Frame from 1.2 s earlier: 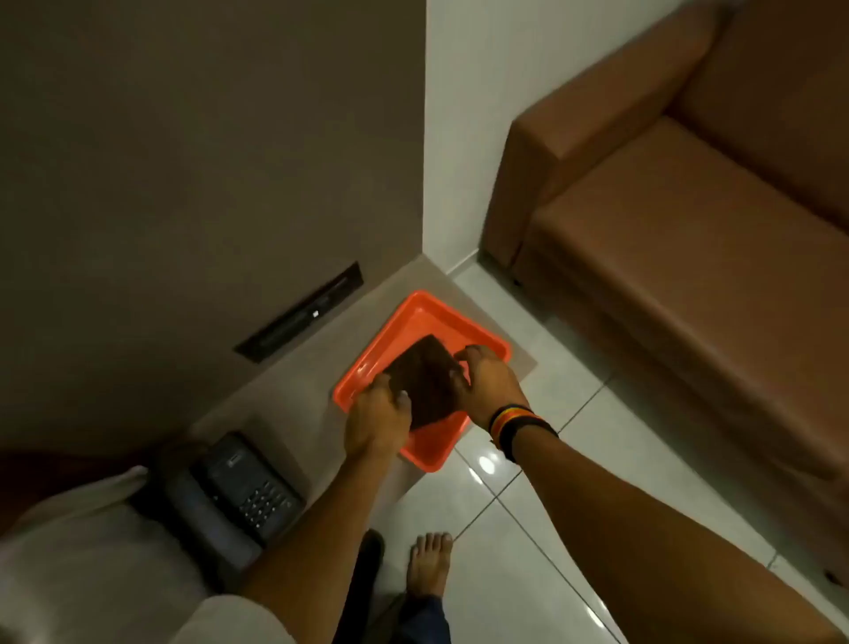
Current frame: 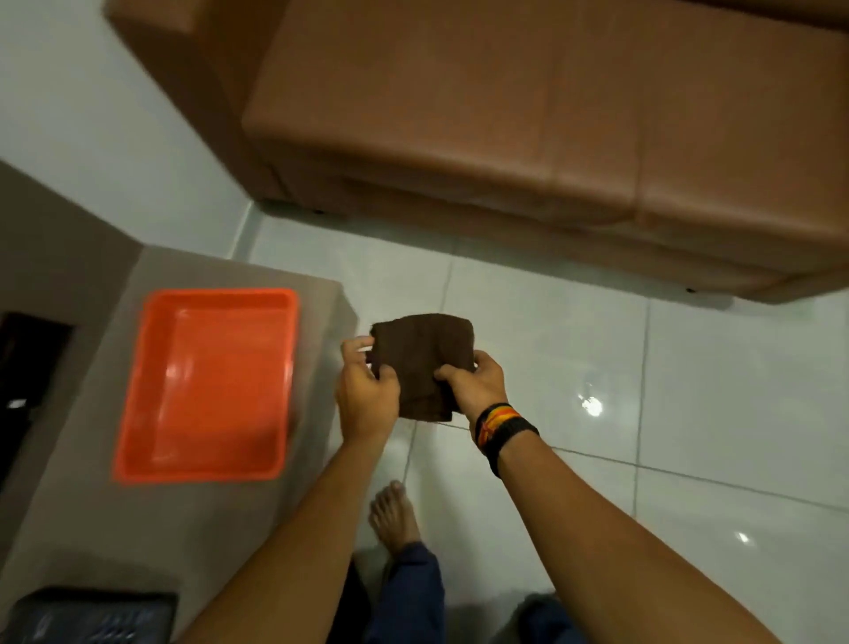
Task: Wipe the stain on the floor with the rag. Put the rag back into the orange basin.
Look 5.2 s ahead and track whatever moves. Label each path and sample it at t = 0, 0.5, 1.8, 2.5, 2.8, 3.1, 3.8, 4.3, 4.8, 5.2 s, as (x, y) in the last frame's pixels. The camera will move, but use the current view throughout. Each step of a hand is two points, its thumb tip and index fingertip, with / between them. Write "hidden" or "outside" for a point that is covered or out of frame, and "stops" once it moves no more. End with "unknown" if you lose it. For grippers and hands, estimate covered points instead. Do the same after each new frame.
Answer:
dark brown rag: (422, 363) (609, 456) (601, 388) (602, 394) (588, 353) (597, 418) (527, 374) (544, 434) (548, 441) (483, 406)
left hand: (386, 372)/(376, 344) (584, 450)/(567, 416) (532, 417)/(526, 349) (539, 415)/(526, 348) (534, 416)/(525, 349) (529, 417)/(524, 348) (494, 418)/(475, 350) (492, 408)/(474, 356) (532, 426)/(526, 429) (455, 390)/(445, 396)
right hand: (438, 375)/(446, 361) (622, 468)/(634, 461) (583, 373)/(605, 369) (584, 393)/(589, 375) (570, 351)/(577, 336) (576, 409)/(594, 397) (505, 374)/(512, 355) (555, 436)/(580, 422) (548, 452)/(551, 453) (518, 398)/(505, 397)

